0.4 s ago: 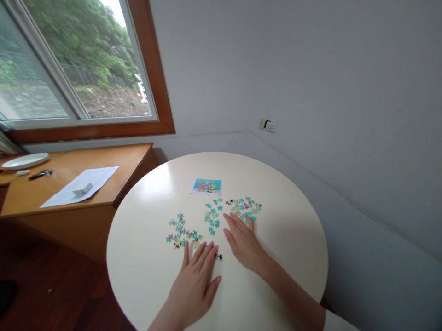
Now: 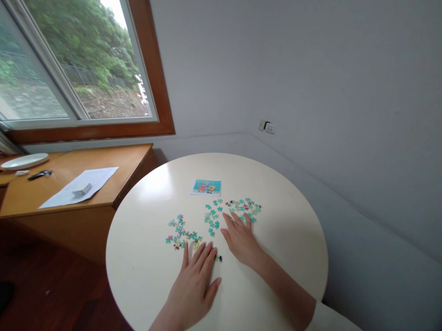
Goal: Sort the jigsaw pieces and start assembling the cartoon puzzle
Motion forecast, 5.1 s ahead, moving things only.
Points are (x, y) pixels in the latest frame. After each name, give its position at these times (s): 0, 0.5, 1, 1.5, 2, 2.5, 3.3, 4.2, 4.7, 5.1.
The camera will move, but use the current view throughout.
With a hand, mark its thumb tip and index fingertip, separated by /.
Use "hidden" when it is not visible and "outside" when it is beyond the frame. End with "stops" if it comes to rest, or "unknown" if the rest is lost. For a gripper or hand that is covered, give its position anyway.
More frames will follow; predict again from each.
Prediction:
left hand: (217, 278)/(219, 250) (217, 279)/(219, 249) (217, 279)/(219, 249) (217, 279)/(219, 250) (216, 278)/(218, 248) (217, 278)/(217, 249) (217, 281)/(223, 253) (226, 270)/(223, 245) (227, 246)/(231, 243) (226, 260)/(230, 253)
right hand: (224, 228)/(221, 216) (220, 228)/(213, 222) (221, 216)/(220, 209) (220, 244)/(211, 236) (246, 215)/(244, 209) (245, 218)/(241, 220) (238, 222)/(231, 219) (231, 231)/(222, 225) (239, 227)/(229, 222) (240, 225)/(235, 225)

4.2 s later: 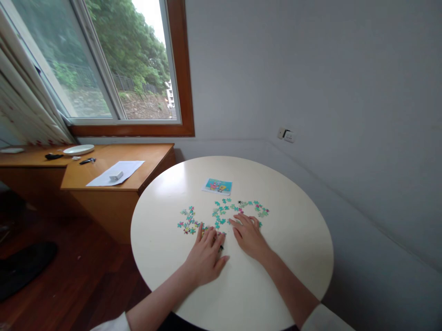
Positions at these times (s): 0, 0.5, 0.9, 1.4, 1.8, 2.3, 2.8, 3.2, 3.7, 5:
left hand: (226, 258)/(226, 237) (229, 237)/(234, 237) (227, 250)/(232, 245) (226, 235)/(224, 227) (237, 221)/(234, 212) (247, 238)/(242, 223) (235, 254)/(231, 234) (231, 252)/(233, 237) (228, 248)/(228, 237) (225, 247)/(230, 237)
right hand: (236, 227)/(227, 221) (244, 225)/(235, 219) (244, 224)/(240, 223) (252, 222)/(247, 220) (258, 219)/(253, 215) (273, 219)/(267, 209) (270, 220)/(264, 210) (267, 217)/(264, 208) (276, 222)/(277, 218) (256, 211)/(256, 206)

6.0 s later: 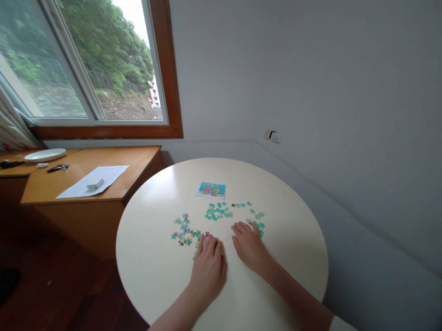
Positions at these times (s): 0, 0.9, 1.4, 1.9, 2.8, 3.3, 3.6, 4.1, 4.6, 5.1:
bunch of teal jigsaw pieces: (218, 211) (218, 211) (218, 211) (218, 211) (233, 208) (252, 205) (251, 206) (252, 206) (255, 201) (255, 198)
left hand: (220, 256)/(226, 248) (226, 258)/(227, 242) (224, 257)/(224, 237) (226, 258)/(226, 241) (225, 258)/(227, 241) (224, 257)/(227, 244) (222, 256)/(229, 247) (222, 255)/(229, 247) (218, 254)/(225, 242) (218, 252)/(225, 241)
right hand: (234, 235)/(229, 229) (231, 213)/(230, 206) (230, 246)/(224, 232) (223, 216)/(218, 211) (220, 213)/(217, 204) (237, 205)/(234, 197) (242, 215)/(239, 204) (236, 225)/(237, 209) (237, 202)/(240, 193) (246, 203)/(245, 195)

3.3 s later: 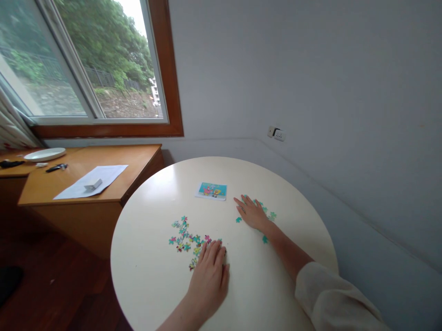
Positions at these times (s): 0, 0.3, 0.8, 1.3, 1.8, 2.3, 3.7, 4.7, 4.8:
bunch of multicolored jigsaw pieces: (186, 238) (186, 238) (186, 238) (186, 238) (186, 238) (186, 238) (202, 238) (218, 217) (218, 218)
left hand: (225, 265)/(228, 250) (222, 264)/(230, 254) (222, 264)/(230, 254) (218, 261)/(226, 249) (218, 260)/(226, 248) (220, 262)/(227, 250) (199, 231)/(199, 218) (205, 211)/(208, 206) (204, 211)/(207, 206)
right hand: (238, 207)/(235, 199) (244, 218)/(241, 206) (238, 229)/(239, 212) (239, 204)/(242, 194) (248, 205)/(247, 197) (249, 208)/(257, 196) (200, 248)/(203, 226) (227, 219)/(227, 206) (228, 217)/(227, 207)

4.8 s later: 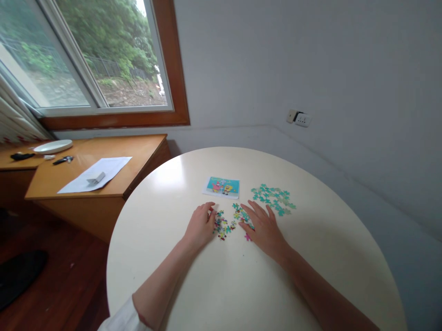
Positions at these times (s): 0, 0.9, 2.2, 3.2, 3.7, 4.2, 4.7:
left hand: (212, 211)/(216, 205) (213, 213)/(218, 212) (224, 230)/(226, 222) (225, 230)/(228, 229) (228, 232)/(223, 231) (222, 225)/(226, 223) (224, 232)/(228, 228)
right hand: (242, 219)/(239, 207) (236, 225)/(231, 221) (240, 225)/(232, 220) (238, 226)/(234, 223) (238, 227)/(237, 224) (237, 228)/(236, 226) (238, 225)/(232, 220)

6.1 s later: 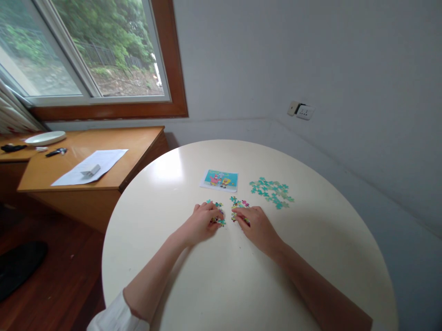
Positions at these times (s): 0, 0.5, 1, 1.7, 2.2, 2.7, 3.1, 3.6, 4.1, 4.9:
teal jigsaw piece: (222, 222) (224, 219) (221, 211) (222, 208) (222, 206) (225, 210) stops
left hand: (218, 224)/(224, 222) (223, 220)/(225, 222) (220, 209)/(222, 216) (224, 204)/(221, 208) (226, 207)/(223, 203) (227, 208)/(222, 212) (230, 209)/(224, 214) (230, 210)/(223, 213) (230, 211)/(222, 215) (231, 211)/(221, 216)

